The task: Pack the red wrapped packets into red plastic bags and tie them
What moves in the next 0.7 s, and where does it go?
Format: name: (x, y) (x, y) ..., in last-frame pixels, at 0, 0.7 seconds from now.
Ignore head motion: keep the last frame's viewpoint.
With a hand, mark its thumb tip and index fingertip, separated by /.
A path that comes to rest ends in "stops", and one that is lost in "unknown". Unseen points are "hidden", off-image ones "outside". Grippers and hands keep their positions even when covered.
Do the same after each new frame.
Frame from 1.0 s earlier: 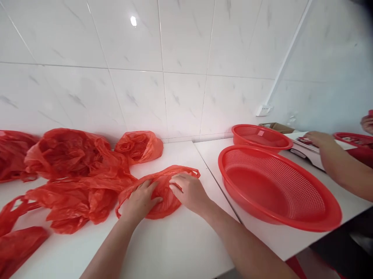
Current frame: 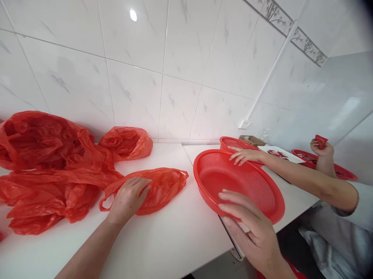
large red perforated basket: (238, 186) (285, 194)
right hand: (228, 217)/(221, 208) (261, 206)/(260, 195)

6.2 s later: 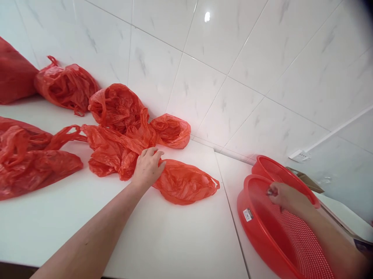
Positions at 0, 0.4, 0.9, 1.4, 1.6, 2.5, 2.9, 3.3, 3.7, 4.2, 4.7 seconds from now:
handful of red wrapped packets: hidden (192, 189) (182, 180) (184, 178) (184, 179) (184, 177) (185, 177) (183, 175) (182, 176) (182, 182) (182, 182)
left hand: (164, 161)/(163, 154) (163, 162)/(164, 157) (165, 162)/(167, 158) (174, 184)/(182, 171) (172, 184)/(182, 171) (171, 170)/(179, 164) (169, 168)/(178, 164) (170, 168)/(177, 165) (167, 181)/(174, 179) (172, 174)/(178, 166) (150, 177)/(153, 159)

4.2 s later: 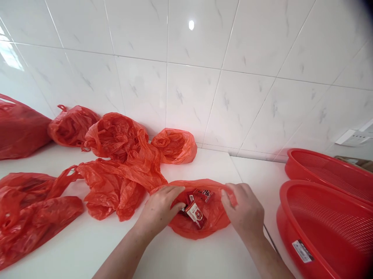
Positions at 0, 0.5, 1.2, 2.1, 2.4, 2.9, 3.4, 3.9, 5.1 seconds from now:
red plastic bag: (195, 208) (197, 209) (209, 199) (214, 191) (210, 192) (213, 182) (207, 192) (210, 201) (210, 219)
handful of red wrapped packets: (195, 210) (195, 210) (205, 202) hidden hidden hidden hidden hidden hidden
left hand: (180, 202)/(186, 190) (153, 212)/(155, 186) (169, 156)/(163, 139) (171, 157)/(160, 137) (195, 195)/(187, 173) (189, 164)/(188, 160) (176, 172)/(177, 169) (176, 175)/(179, 174) (199, 191)/(197, 198)
right hand: (225, 192)/(225, 187) (240, 193)/(246, 194) (276, 189)/(271, 192) (258, 191)/(271, 176) (243, 197)/(234, 185) (259, 186)/(248, 180) (258, 187)/(251, 191) (264, 187)/(252, 188) (229, 200)/(227, 200)

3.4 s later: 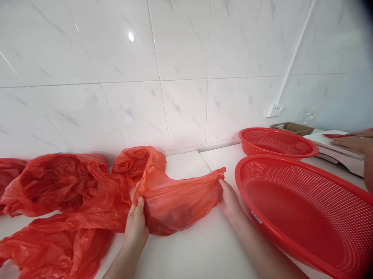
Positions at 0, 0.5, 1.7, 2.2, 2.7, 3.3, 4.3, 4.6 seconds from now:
red plastic bag: (178, 201) (183, 209) (180, 229) (178, 237) (184, 224) (179, 231) (182, 244) (183, 245)
left hand: (142, 194)/(145, 190) (144, 198)/(149, 194) (164, 207)/(166, 213) (169, 207)/(170, 205) (165, 205)/(164, 212) (167, 210)/(166, 195) (150, 202)/(165, 213) (152, 201)/(167, 216)
right hand: (219, 177)/(215, 182) (221, 175)/(214, 180) (194, 202)/(194, 203) (180, 214)/(178, 212) (204, 191)/(198, 189) (188, 210)/(187, 192) (189, 204)/(186, 204) (190, 200)/(190, 210)

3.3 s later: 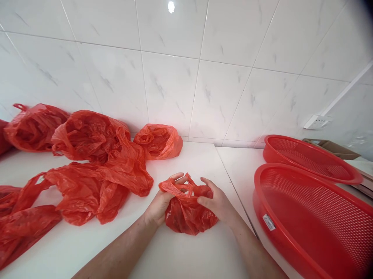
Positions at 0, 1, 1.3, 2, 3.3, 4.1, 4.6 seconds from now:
red plastic bag: (189, 209) (192, 221) (192, 222) (189, 232) (189, 225) (194, 216) (200, 200)
left hand: (184, 188)/(181, 174) (167, 176)/(179, 189) (169, 176)/(180, 193) (192, 190)/(195, 206) (184, 184)/(190, 184) (185, 191)/(182, 195) (180, 191)/(181, 195)
right hand: (201, 194)/(201, 178) (205, 189)/(202, 188) (205, 186)/(203, 195) (185, 204)/(183, 193) (192, 197)/(187, 191) (209, 183)/(206, 180) (225, 180)/(230, 175)

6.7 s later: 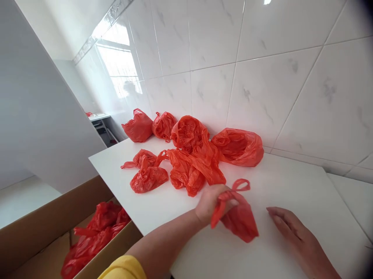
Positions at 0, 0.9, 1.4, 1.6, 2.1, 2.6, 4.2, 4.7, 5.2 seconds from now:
red plastic bag: (238, 217) (149, 193) (141, 187) (141, 184) (141, 183) (133, 191) (95, 233) hidden hidden
filled red plastic bag: (149, 179) (149, 179) (149, 171) (150, 169) (152, 170) (135, 175) hidden hidden hidden
filled red plastic bag: (143, 160) (143, 160) (146, 157) (145, 156) (145, 158) (132, 164) hidden hidden hidden
crumpled red plastic bag: (185, 174) (185, 174) (185, 174) (185, 174) (185, 174) (185, 174) (185, 174) (185, 174) (192, 169)
left hand: (236, 201)/(232, 199) (155, 181)/(146, 166) (145, 169)/(139, 175) (147, 166)/(139, 169) (151, 168)/(145, 173) (131, 172)/(128, 178) (102, 211)/(85, 201) (173, 176)/(160, 156) (200, 187)/(190, 164)
right hand: (274, 217)/(269, 210) (267, 220)/(264, 216) (267, 217)/(264, 215) (270, 216)/(265, 215) (270, 217)/(265, 216) (269, 218)/(265, 217) (267, 219)/(263, 217) (268, 219)/(263, 218) (217, 189)/(219, 169)

